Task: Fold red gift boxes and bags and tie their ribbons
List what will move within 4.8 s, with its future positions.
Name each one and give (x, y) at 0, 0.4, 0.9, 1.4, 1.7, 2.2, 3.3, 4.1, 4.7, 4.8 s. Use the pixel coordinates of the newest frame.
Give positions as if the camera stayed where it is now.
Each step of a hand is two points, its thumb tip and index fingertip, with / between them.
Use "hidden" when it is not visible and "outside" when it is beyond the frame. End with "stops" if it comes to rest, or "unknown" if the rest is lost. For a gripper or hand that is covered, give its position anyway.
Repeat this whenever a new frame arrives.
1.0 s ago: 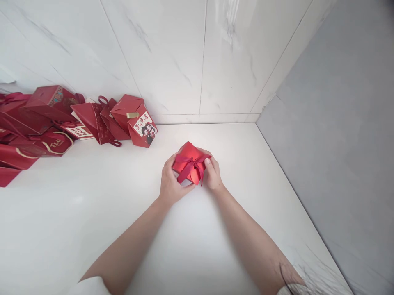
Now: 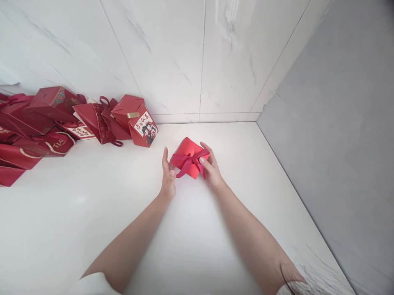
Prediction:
left hand: (173, 170)/(166, 150) (184, 167)/(167, 150) (191, 173)/(166, 151) (189, 172)/(167, 153) (188, 173)/(172, 165) (184, 171)/(185, 173) (184, 170)/(182, 173) (180, 170)/(180, 174) stops
right hand: (198, 159)/(200, 144) (190, 167)/(195, 148) (190, 165)/(196, 147) (190, 164)/(196, 147) (192, 162)/(197, 147) stops

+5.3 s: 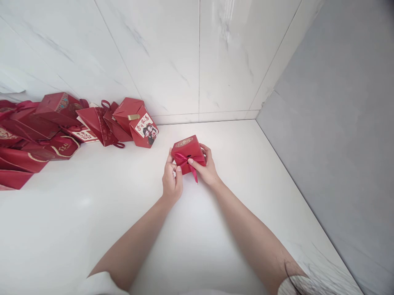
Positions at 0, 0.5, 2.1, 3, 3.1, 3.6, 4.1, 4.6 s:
small red gift box with ribbon bow: (188, 156) (189, 155) (191, 157) (186, 172) (187, 172) (189, 175) (189, 179) (188, 181)
left hand: (180, 168)/(179, 173) (183, 169)/(182, 174) (180, 168)/(179, 165) (184, 164)/(183, 164) (183, 164)/(184, 165) (188, 169)/(187, 169) (181, 171)/(185, 173) (179, 174)/(169, 177)
right hand: (189, 159)/(199, 144) (191, 160)/(198, 144) (198, 154)/(193, 149) (197, 158)/(191, 157) (197, 157)/(192, 157) (203, 149)/(199, 156) (191, 157)/(197, 165) (191, 162)/(209, 172)

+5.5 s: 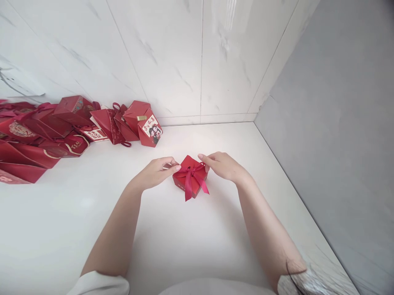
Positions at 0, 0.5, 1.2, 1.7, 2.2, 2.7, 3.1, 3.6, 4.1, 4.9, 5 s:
small red gift box with ribbon bow: (191, 176) (189, 176) (188, 173) (186, 175) (189, 177) (189, 169) (189, 159) (197, 154) (204, 156) stops
left hand: (181, 166)/(179, 172) (180, 168)/(178, 173) (179, 165)/(176, 169) (179, 163)/(176, 169) (182, 193)/(192, 162) (184, 167)/(184, 155) (184, 157)/(180, 148) (184, 153)/(186, 146) unknown
right hand: (199, 155)/(210, 173) (203, 165)/(209, 174) (196, 163)/(194, 161) (194, 175)/(189, 180) (195, 167)/(186, 161) (206, 148)/(193, 148) (196, 161)/(199, 142) (207, 151)/(199, 143) (214, 157)/(212, 144) stops

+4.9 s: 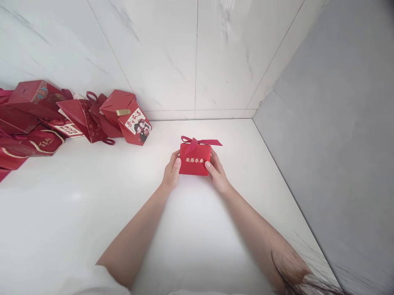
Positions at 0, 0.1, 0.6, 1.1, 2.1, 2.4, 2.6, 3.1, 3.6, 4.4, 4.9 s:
left hand: (178, 157)/(184, 151) (178, 158)/(184, 151) (178, 157)/(184, 151) (178, 158)/(184, 150) (188, 164)/(181, 147) (200, 172)/(180, 146) (189, 164)/(182, 146) (185, 162)/(185, 148) stops
right hand: (206, 161)/(205, 146) (206, 161)/(204, 146) (206, 161)/(205, 146) (206, 161)/(205, 145) (204, 165)/(216, 144) (201, 171)/(210, 147) (209, 160)/(216, 143) (212, 157)/(205, 146) (211, 156)/(205, 149) stops

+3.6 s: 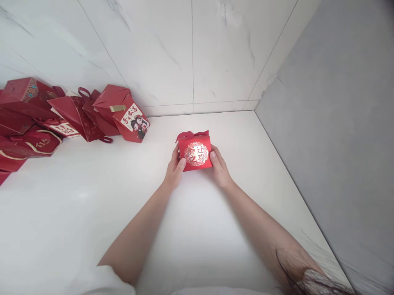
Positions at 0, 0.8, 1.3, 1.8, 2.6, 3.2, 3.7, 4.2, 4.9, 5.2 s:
small red gift box with ribbon bow: (195, 152) (195, 152) (195, 152) (195, 152) (195, 152) (170, 142) (171, 142) (179, 144) (195, 147) (198, 151)
left hand: (184, 158)/(183, 143) (184, 158)/(183, 143) (184, 158)/(183, 143) (184, 158)/(183, 143) (183, 158)/(183, 143) (158, 149)/(182, 145) (155, 145)/(184, 144) (169, 155)/(180, 144) (196, 170)/(176, 138) (197, 170)/(181, 142)
right hand: (211, 151)/(204, 144) (211, 152)/(204, 145) (211, 152)/(205, 144) (211, 152)/(205, 144) (211, 151)/(204, 144) (210, 153)/(207, 142) (209, 153)/(207, 142) (213, 152)/(207, 143) (219, 149)/(203, 144) (219, 148)/(205, 142)

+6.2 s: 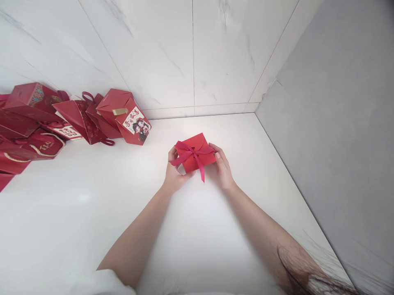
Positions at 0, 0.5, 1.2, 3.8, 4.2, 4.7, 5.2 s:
small red gift box with ribbon bow: (196, 153) (200, 160) (187, 161) hidden hidden hidden hidden
left hand: (197, 173)/(182, 147) (197, 177)/(187, 147) (174, 155)/(164, 146) unknown
right hand: (216, 153)/(209, 144) (217, 153)/(209, 144) (217, 151)/(205, 160) (210, 164)/(208, 168) (208, 164)/(205, 169) (206, 164)/(203, 169) (203, 165)/(201, 169)

